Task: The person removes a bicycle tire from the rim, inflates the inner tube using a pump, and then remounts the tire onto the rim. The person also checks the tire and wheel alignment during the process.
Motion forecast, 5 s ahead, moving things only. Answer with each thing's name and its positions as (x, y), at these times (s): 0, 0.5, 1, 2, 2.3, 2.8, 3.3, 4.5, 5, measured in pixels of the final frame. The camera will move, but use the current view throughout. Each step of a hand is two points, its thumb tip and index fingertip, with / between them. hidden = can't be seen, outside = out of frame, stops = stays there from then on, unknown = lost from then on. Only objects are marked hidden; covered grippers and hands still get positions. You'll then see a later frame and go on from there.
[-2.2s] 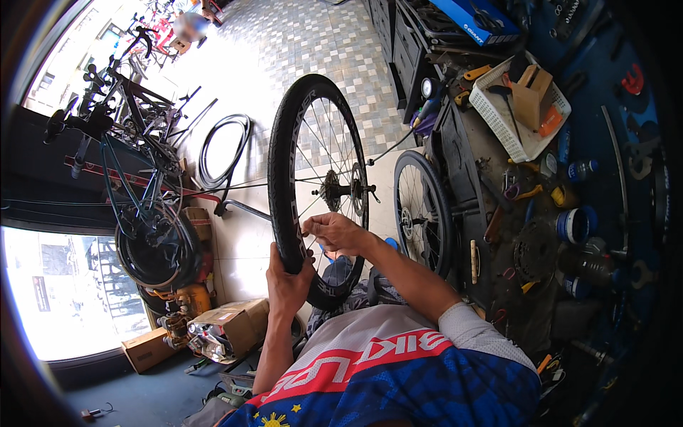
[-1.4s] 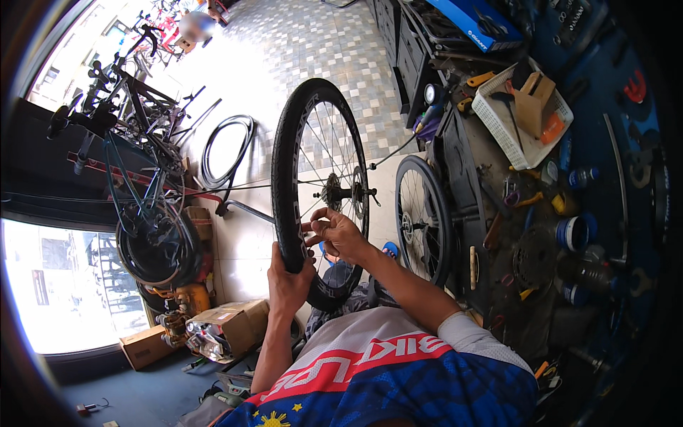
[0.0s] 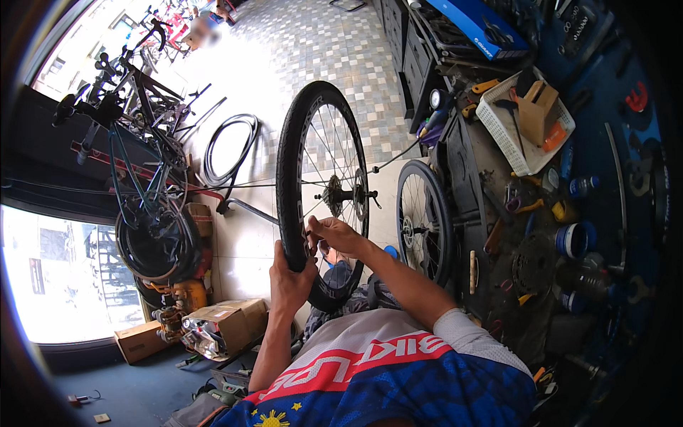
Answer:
bicycle rear wheel with black tire and white rim lettering: (326, 194) (325, 196) (322, 199) (223, 290) (228, 290) (207, 293) (162, 267) (138, 258) (129, 255)
left hand: (311, 257)/(298, 246) (312, 258)/(296, 247) (304, 245)/(292, 237) (223, 289)/(212, 274) (218, 266)/(213, 265) (199, 266)/(194, 265) (164, 268)/(166, 262) (129, 250)/(149, 237) (106, 226)/(123, 222)
right hand: (310, 224)/(303, 237) (309, 230)/(303, 236) (339, 217)/(331, 210) (254, 306)/(253, 284) (249, 310)/(253, 285) (216, 316)/(221, 286) (164, 288)/(170, 258) (133, 271)/(137, 239) (132, 234)/(139, 217)

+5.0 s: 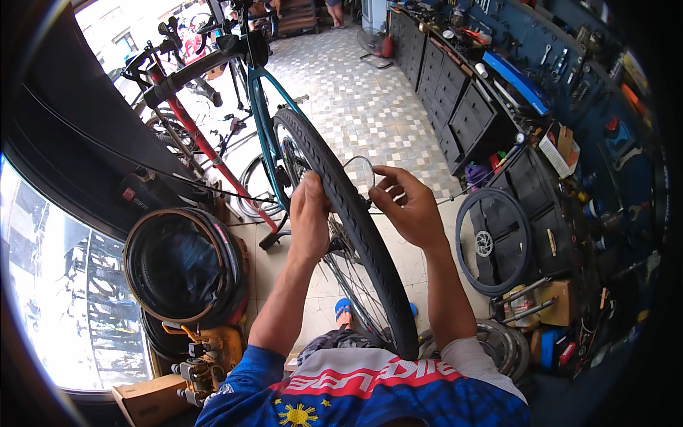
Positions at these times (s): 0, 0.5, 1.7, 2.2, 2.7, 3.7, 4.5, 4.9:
bicycle rear wheel with black tire and white rim lettering: (347, 235) (337, 227) (332, 228) (337, 227) (340, 229) (338, 211) (341, 216) (340, 208)
left hand: (301, 175)/(335, 179) (303, 141)/(335, 159) (298, 136)/(331, 158) (305, 117)/(327, 150) (305, 135)/(335, 153) (287, 118)/(313, 132) (276, 96)/(312, 115) (273, 83)/(310, 108)
right hand: (371, 196)/(371, 177) (362, 209)/(374, 199) (362, 210)/(374, 208) (371, 219)/(373, 210) (370, 228)/(376, 223) (378, 241)/(383, 236) (366, 258)/(377, 259) (364, 248)/(374, 249)

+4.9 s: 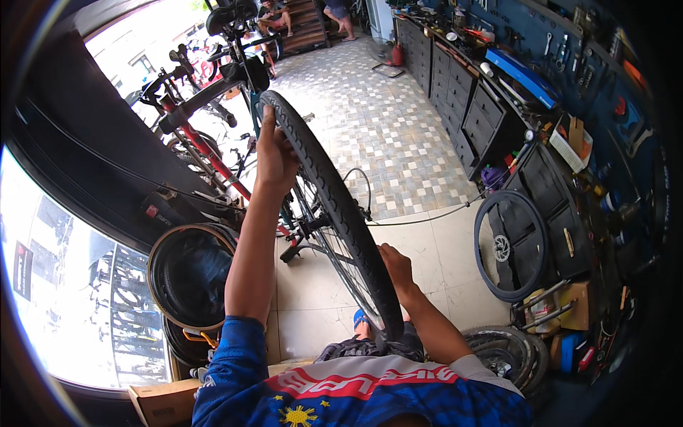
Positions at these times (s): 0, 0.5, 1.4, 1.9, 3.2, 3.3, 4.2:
bicycle rear wheel with black tire and white rim lettering: (331, 219) (331, 217) (324, 202) (326, 202) (305, 216) (310, 210) (366, 190)
left hand: (263, 109)/(297, 129) (266, 104)/(300, 124) (254, 98)/(287, 108) (255, 99)/(289, 110) (276, 180)/(277, 180) stops
right hand: (366, 257)/(376, 257) (365, 257)/(375, 258) (362, 256)/(372, 255) (382, 187)/(335, 173) (369, 156)/(322, 182) (377, 156)/(329, 182) (371, 163)/(368, 166)

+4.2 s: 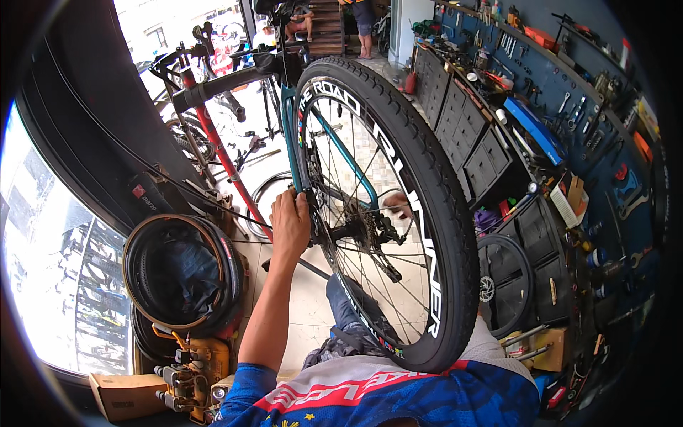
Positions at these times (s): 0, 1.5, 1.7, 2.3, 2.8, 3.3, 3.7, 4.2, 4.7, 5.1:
bicycle rear wheel with black tire and white rim lettering: (380, 219) (373, 222) (373, 222) (375, 222) (379, 229) (397, 227) (395, 222) (403, 228) (408, 228) (405, 234)
left hand: (301, 196)/(294, 190) (294, 246)/(306, 256) (295, 247)/(306, 256) (272, 197)/(275, 204) (293, 168)/(301, 174) (305, 170)/(307, 184) (303, 170)/(306, 182) (291, 170)/(303, 179) (295, 169)/(308, 178) (327, 149)/(339, 125)
right hand: (391, 193)/(386, 194) (384, 207)/(376, 208) (378, 216)/(371, 210) (443, 171)/(426, 167) (468, 193)/(385, 196) (501, 193)/(420, 189) (491, 191)/(424, 187) (470, 206)/(414, 206) (477, 200)/(412, 200) (470, 201)/(397, 209)

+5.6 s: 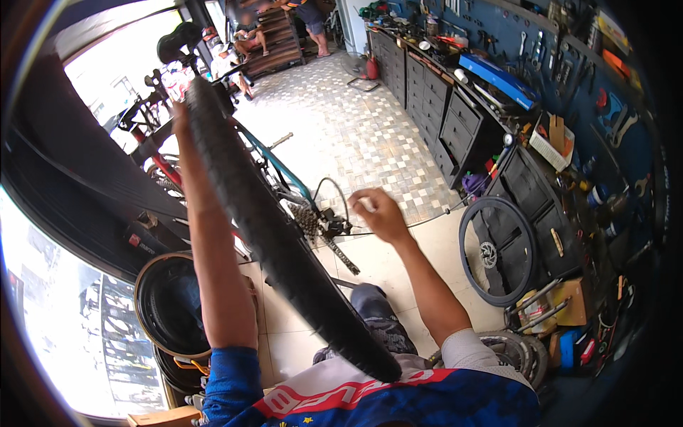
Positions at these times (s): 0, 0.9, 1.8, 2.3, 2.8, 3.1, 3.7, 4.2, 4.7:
bicycle rear wheel with black tire and white rim lettering: (286, 233) (289, 236) (267, 187) (282, 197) (289, 202) (270, 205) (279, 246) (278, 254) (280, 255)
left hand: (168, 107)/(229, 115) (175, 150)/(221, 126) (207, 125)/(240, 120) (196, 133)/(241, 125) (194, 132)/(240, 127) (183, 145)/(230, 135) (178, 155)/(202, 144) (179, 152)/(203, 141) (187, 157)/(207, 143)
right hand: (351, 198)/(351, 199) (326, 208)/(337, 225) (339, 204)/(340, 219) (341, 207)/(354, 222) (338, 206)/(344, 225) (336, 208)/(344, 224) (333, 237)/(348, 220) (322, 237)/(341, 221) (326, 231)/(342, 216)

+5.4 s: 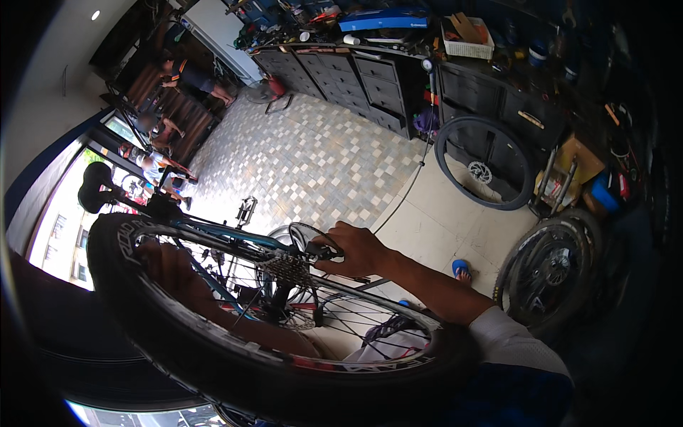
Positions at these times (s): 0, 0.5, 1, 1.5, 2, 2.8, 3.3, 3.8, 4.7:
bicycle rear wheel with black tire and white rim lettering: (280, 312) (263, 289) (246, 318) (258, 326) (270, 336) (278, 277) (274, 291) stops
left hand: (144, 287)/(152, 267) (125, 272)/(146, 238) (171, 265)/(184, 251) (249, 307)/(260, 297) (245, 296)/(250, 295) (242, 303)/(249, 295) (236, 310)/(245, 295) (234, 311)/(241, 297) (241, 317)/(241, 303)
right hand: (320, 268)/(316, 243) (369, 250)/(295, 237) (238, 221)/(229, 299) (268, 212)/(213, 286) (254, 226)/(221, 300) (307, 213)/(313, 216) (295, 239)/(291, 239) (292, 249)/(291, 243) (297, 224)/(295, 227)

